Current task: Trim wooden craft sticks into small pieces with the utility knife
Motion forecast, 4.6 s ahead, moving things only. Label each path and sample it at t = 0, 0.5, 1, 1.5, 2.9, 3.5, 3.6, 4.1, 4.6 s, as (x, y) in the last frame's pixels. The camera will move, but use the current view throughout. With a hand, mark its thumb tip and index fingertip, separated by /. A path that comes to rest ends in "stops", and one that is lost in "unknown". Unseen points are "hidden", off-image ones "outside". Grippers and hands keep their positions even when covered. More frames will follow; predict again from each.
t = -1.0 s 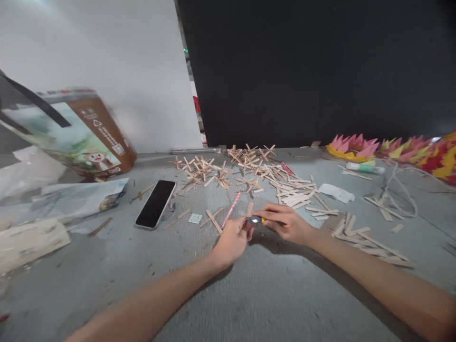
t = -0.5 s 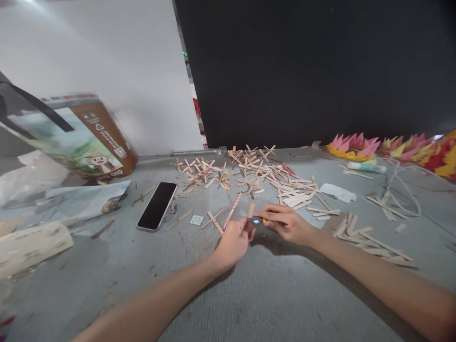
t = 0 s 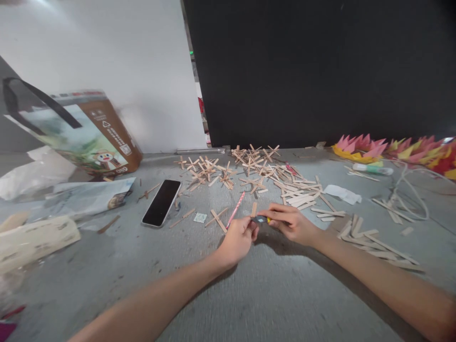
right hand: (271, 222)/(258, 216) (270, 223)/(257, 216) (271, 222)/(258, 215) (274, 215)/(262, 206) (270, 223)/(257, 214) stops

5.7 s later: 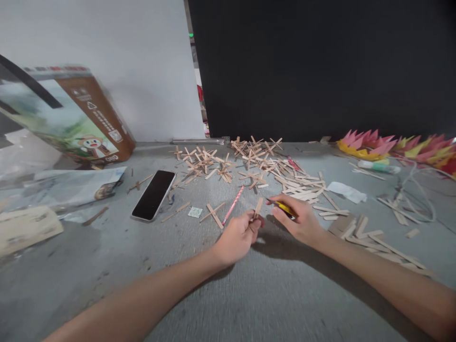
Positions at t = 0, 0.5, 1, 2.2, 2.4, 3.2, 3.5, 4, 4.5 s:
yellow and black utility knife: (285, 209) (282, 207) (283, 208) (282, 208) (283, 209) (279, 210) (277, 215) (276, 214) (269, 217)
short wooden craft stick: (257, 209) (259, 217) (260, 213) (260, 213) (260, 215) (257, 213) (258, 219) (259, 222) (251, 213)
left hand: (264, 218)/(261, 230) (265, 216)/(260, 224) (263, 213)/(261, 219) (261, 213)/(261, 225) (261, 213)/(260, 221) (255, 209)/(251, 210) (262, 212)/(255, 206) (264, 215)/(252, 209) (261, 216)/(252, 201)
right hand: (273, 208)/(268, 205) (265, 212)/(268, 220) (264, 213)/(265, 218) (265, 208)/(270, 217) (265, 209)/(275, 219) (262, 215)/(268, 228) (260, 220)/(275, 236) (271, 219)/(265, 207) (271, 216)/(261, 212)

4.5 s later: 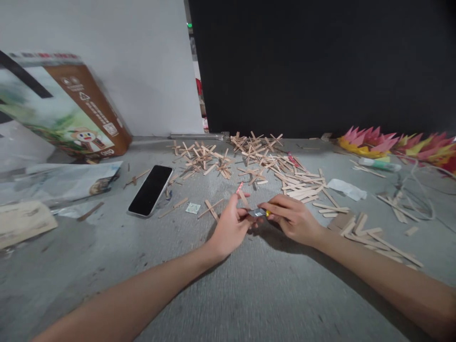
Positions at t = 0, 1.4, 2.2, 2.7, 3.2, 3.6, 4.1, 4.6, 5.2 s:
left hand: (260, 213)/(250, 198) (258, 219)/(252, 192) (253, 221)/(253, 196) (253, 225)/(256, 199) (251, 228)/(259, 201) (254, 224)/(257, 201) (254, 224)/(256, 200) (260, 214)/(256, 226) (256, 218)/(253, 230)

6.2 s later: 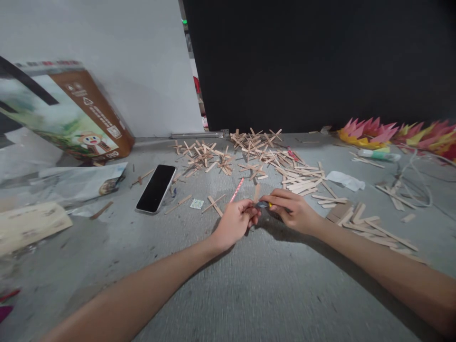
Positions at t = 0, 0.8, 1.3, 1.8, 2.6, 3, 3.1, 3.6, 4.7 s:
yellow and black utility knife: (270, 206) (268, 205) (277, 201) (272, 204) (271, 206) (270, 205) (270, 205) (270, 205) (298, 190)
short wooden craft stick: (256, 197) (255, 199) (257, 195) (257, 196) (261, 197) (259, 197) (259, 197) (259, 197) (265, 210)
left hand: (256, 208)/(256, 219) (256, 211)/(257, 221) (266, 205)/(263, 216) (265, 206)/(262, 217) (268, 209)/(263, 221) (267, 209)/(262, 221) (269, 210)/(264, 220) (266, 208)/(263, 221) (272, 225)/(269, 194)
right hand: (271, 205)/(260, 202) (270, 209)/(259, 203) (279, 204)/(267, 201) (274, 204)/(264, 203) (274, 204)/(262, 202) (276, 207)/(262, 204) (275, 208)/(264, 206) (278, 207)/(267, 208) (294, 192)/(286, 182)

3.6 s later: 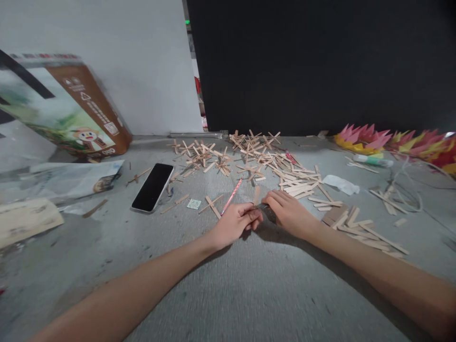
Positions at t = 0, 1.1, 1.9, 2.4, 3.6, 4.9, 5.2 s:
yellow and black utility knife: (267, 207) (295, 193) (295, 229) (287, 237) (279, 239) stops
short wooden craft stick: (256, 199) (262, 212) (257, 224) (256, 229) stops
left hand: (263, 210)/(260, 223) (269, 227)/(266, 196) (257, 227)/(263, 219) (249, 242)/(260, 229) (259, 251)/(259, 231) stops
right hand: (275, 209)/(264, 209) (291, 195)/(283, 185) (299, 234)/(278, 222) (299, 247)/(273, 227) (282, 245)/(286, 245) stops

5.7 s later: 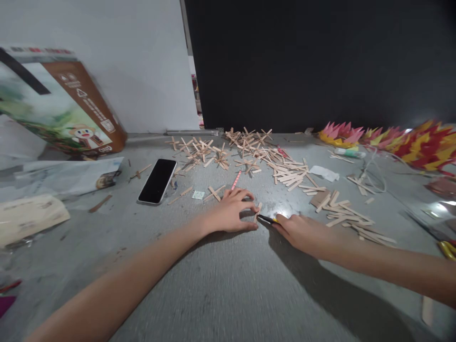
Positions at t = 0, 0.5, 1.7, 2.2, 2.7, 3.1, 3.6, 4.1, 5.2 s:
yellow and black utility knife: (273, 221) (277, 222) (299, 225) (299, 225) (299, 225) (294, 212) (280, 200) (273, 217) (273, 200)
short wooden craft stick: (257, 212) (258, 212) (257, 214) (257, 213) (255, 213) (253, 201) (252, 210) (257, 207) (254, 189)
left hand: (260, 230)/(257, 214) (258, 229)/(256, 215) (259, 230)/(260, 210) (259, 229)/(260, 208) (257, 229)/(261, 202) (253, 214)/(259, 191) (268, 205)/(252, 183) (261, 196)/(250, 193) (260, 198)/(257, 206)

